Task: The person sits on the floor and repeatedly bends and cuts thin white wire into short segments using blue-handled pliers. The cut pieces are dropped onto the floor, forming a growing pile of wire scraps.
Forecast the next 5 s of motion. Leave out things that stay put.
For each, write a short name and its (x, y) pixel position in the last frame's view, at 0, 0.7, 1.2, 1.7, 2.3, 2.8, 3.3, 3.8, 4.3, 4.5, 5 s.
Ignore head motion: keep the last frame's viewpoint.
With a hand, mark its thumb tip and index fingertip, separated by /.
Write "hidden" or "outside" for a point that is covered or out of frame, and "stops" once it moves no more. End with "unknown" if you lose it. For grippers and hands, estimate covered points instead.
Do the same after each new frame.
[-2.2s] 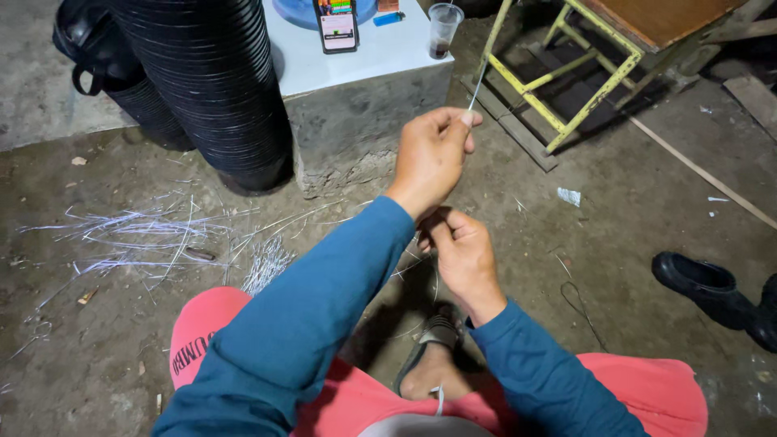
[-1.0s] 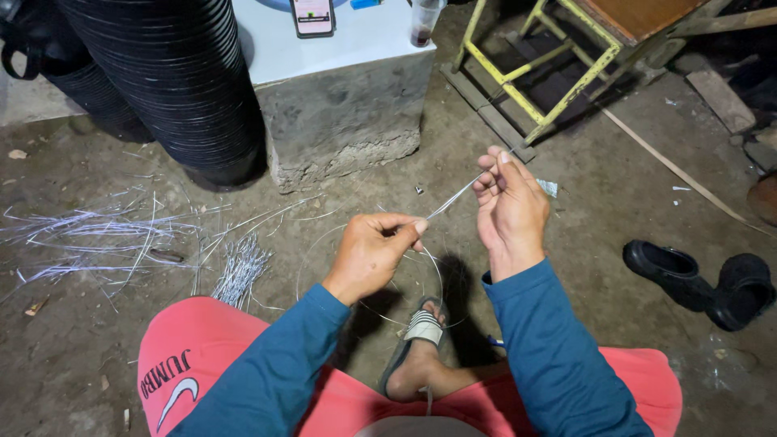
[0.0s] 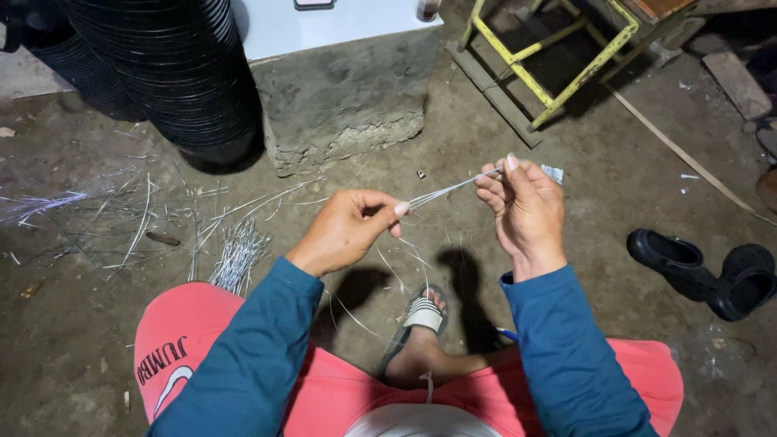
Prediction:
bunch of thin white wire strands: (435, 194) (445, 201) (429, 210) (434, 205) (433, 205) (432, 207) (410, 194) (407, 217) (391, 184) (391, 190) (398, 202)
blue-handled pliers: (509, 335) (509, 335) hidden hidden hidden hidden hidden hidden hidden hidden (465, 280)
left hand: (402, 209)/(404, 219) (424, 218)/(424, 212) (423, 216)/(427, 218) (413, 219)/(414, 220) (408, 220)/(413, 220) (410, 221)/(411, 224) (396, 207)/(401, 209) (397, 225)/(400, 227) (380, 193)/(384, 196) (380, 198)/(386, 198) (395, 204)/(396, 210)
right hand: (514, 161)/(502, 166) (495, 175)/(484, 182) (439, 207)/(431, 210) (488, 183)/(482, 185) (484, 183)/(477, 184) (481, 186)/(477, 188) (440, 235)/(429, 224) (498, 246)/(495, 241) (486, 324)/(489, 326) (478, 325)/(483, 328) (470, 298)/(457, 291)

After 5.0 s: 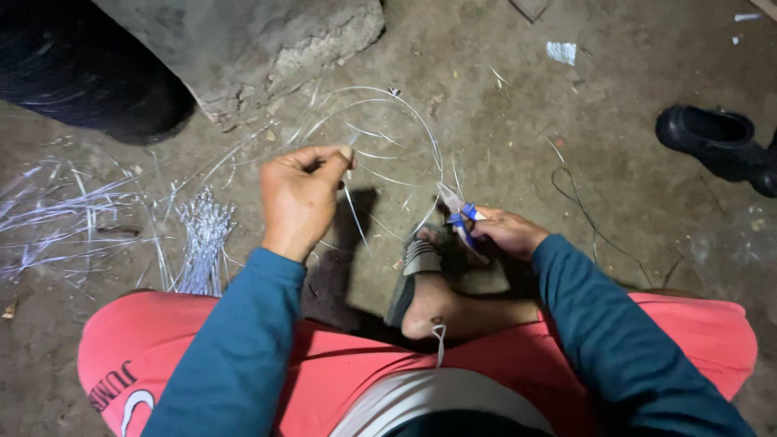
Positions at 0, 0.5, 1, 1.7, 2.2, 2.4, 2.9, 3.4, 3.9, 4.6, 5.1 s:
bunch of thin white wire strands: (350, 148) (356, 164) (357, 170) (373, 179) (378, 184) (379, 184) (378, 189) (307, 140) (230, 123) (355, 184) (382, 189)
blue-handled pliers: (461, 218) (422, 224) (419, 228) (400, 219) (398, 216) (398, 216) (414, 219) (457, 240) (445, 231) (430, 261) (398, 329)
left hand: (345, 153)/(351, 159) (356, 167)/(359, 175) (358, 170)/(360, 178) (371, 182)/(374, 186) (378, 186)/(380, 190) (379, 186)/(382, 192) (376, 192)/(376, 195) (304, 145)/(313, 148) (207, 114)/(220, 114) (339, 152)/(348, 151) (373, 202)/(380, 199)
right hand: (473, 233)/(457, 227) (416, 250)/(427, 234) (425, 240)/(410, 233) (401, 228)/(415, 243) (397, 221)/(405, 212) (398, 219)/(405, 212) (415, 222)/(421, 218) (451, 250)/(465, 253) (436, 241)/(448, 242) (376, 213)/(367, 204) (400, 191)/(396, 176)

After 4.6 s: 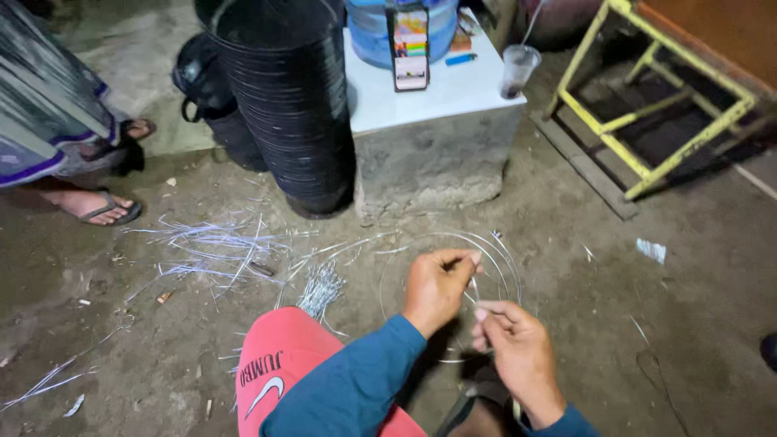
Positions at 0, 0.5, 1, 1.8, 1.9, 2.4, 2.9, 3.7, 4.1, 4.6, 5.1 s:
bunch of thin white wire strands: (475, 282) (498, 290) (496, 276) (452, 251) (451, 249) (492, 270) (514, 266) (477, 265) (498, 297) (527, 285) (508, 290)
left hand: (477, 255)/(479, 257) (492, 296)/(495, 296) (482, 282)/(491, 283) (460, 232)/(464, 237) (459, 229)/(464, 235) (472, 246)/(481, 266) (498, 289)/(509, 298) (484, 241)/(499, 242) (492, 257)/(512, 281) (507, 302)/(511, 303) (501, 295)/(502, 305)
right hand: (481, 310)/(473, 302) (509, 297)/(509, 285) (507, 285)/(508, 241) (424, 320)/(412, 321) (422, 318)/(413, 327) (504, 255)/(489, 250) (553, 217)/(538, 208) (458, 320)/(448, 323) (511, 282)/(498, 278) (563, 261)/(549, 256) (510, 287)/(498, 287)

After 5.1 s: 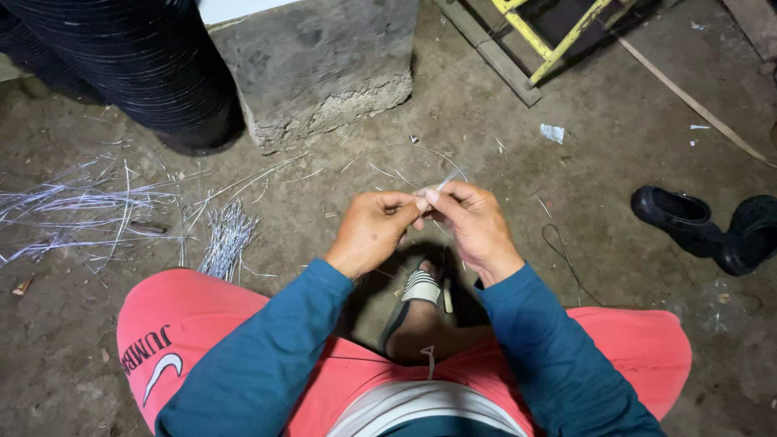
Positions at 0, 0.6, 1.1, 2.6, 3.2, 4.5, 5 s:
bunch of thin white wire strands: (429, 198) (440, 193) (436, 192) (433, 188) (429, 187) (405, 184) (389, 166)
blue-handled pliers: (448, 289) (448, 289) (448, 289) (448, 289) (448, 289) (448, 289) (448, 272)
left hand: (423, 204)/(425, 214) (417, 211)/(418, 216) (419, 207)/(422, 207) (401, 203)/(405, 203) (400, 206)/(402, 208) (396, 191)/(402, 194) (380, 173)/(383, 176)
right hand: (430, 194)/(419, 196) (500, 160)/(490, 167) (476, 174)/(461, 176) (514, 153)/(505, 158) (509, 152)/(502, 155) (515, 191)/(505, 189) (436, 276)/(466, 271)

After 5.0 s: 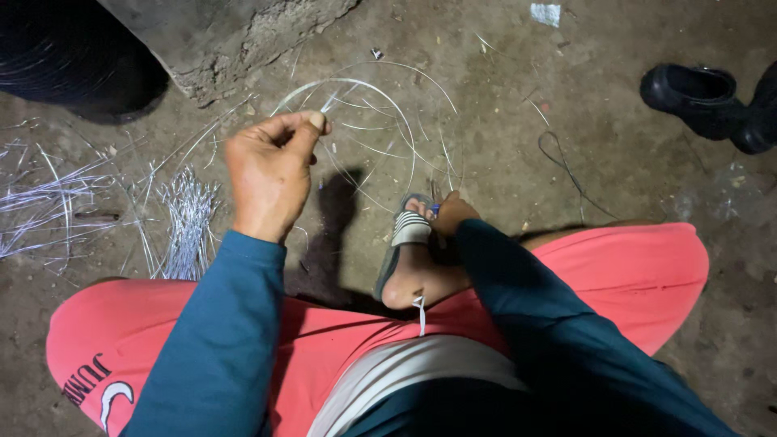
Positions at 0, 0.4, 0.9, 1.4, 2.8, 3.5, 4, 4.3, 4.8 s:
bunch of thin white wire strands: (328, 107) (327, 120) (352, 132) (361, 143) (342, 117) (248, 61) (342, 147) (354, 130) (351, 126)
blue-handled pliers: (436, 208) (442, 198) (402, 180) (387, 165) (427, 216) (415, 195) (423, 222) (428, 240) (428, 240)
left hand: (317, 118)/(323, 120) (319, 125)/(326, 131) (348, 137)/(349, 144) (357, 147)/(359, 149) (337, 120)/(342, 121) (239, 75)/(251, 74) (325, 114)/(331, 111) (331, 132)/(322, 121) (334, 131)/(339, 129)
right hand: (424, 213)/(456, 201) (436, 205)/(461, 196) (396, 194)/(382, 185) (379, 182)/(389, 184) (434, 233)/(440, 231) (413, 190)/(419, 181) (365, 168)/(360, 164) (386, 146)/(381, 137) (383, 100)/(391, 58)

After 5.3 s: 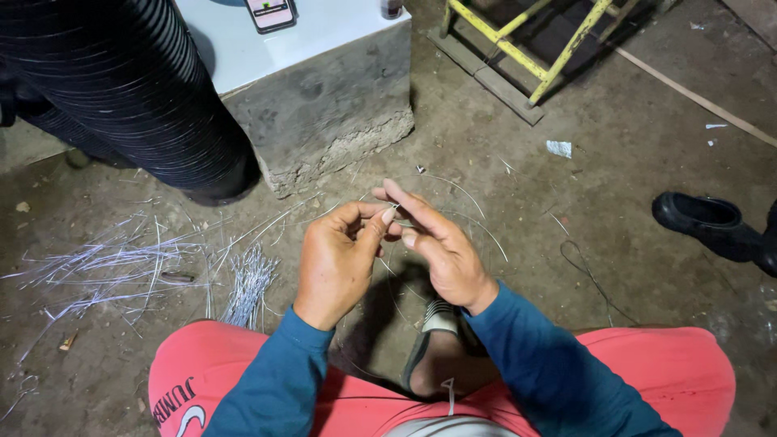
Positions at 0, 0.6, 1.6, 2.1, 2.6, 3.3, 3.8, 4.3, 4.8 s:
bunch of thin white wire strands: (395, 210) (363, 199) (443, 203) (410, 207) (382, 213) (454, 202) (463, 196) (434, 210) (450, 205)
left hand: (388, 215)/(394, 214) (363, 177)/(366, 180) (437, 232)/(443, 222) (412, 211)/(429, 212) (378, 189)/(390, 184) (425, 218)/(448, 227) (442, 225)/(453, 221) (428, 217)/(438, 213) (432, 229)/(446, 228)
right hand: (409, 238)/(388, 185) (352, 277)/(333, 258) (473, 146)/(459, 141) (448, 151)/(416, 154) (399, 257)/(389, 266) (474, 168)/(462, 164) (496, 152)/(484, 147) (444, 197)/(429, 195) (487, 170)/(473, 176)

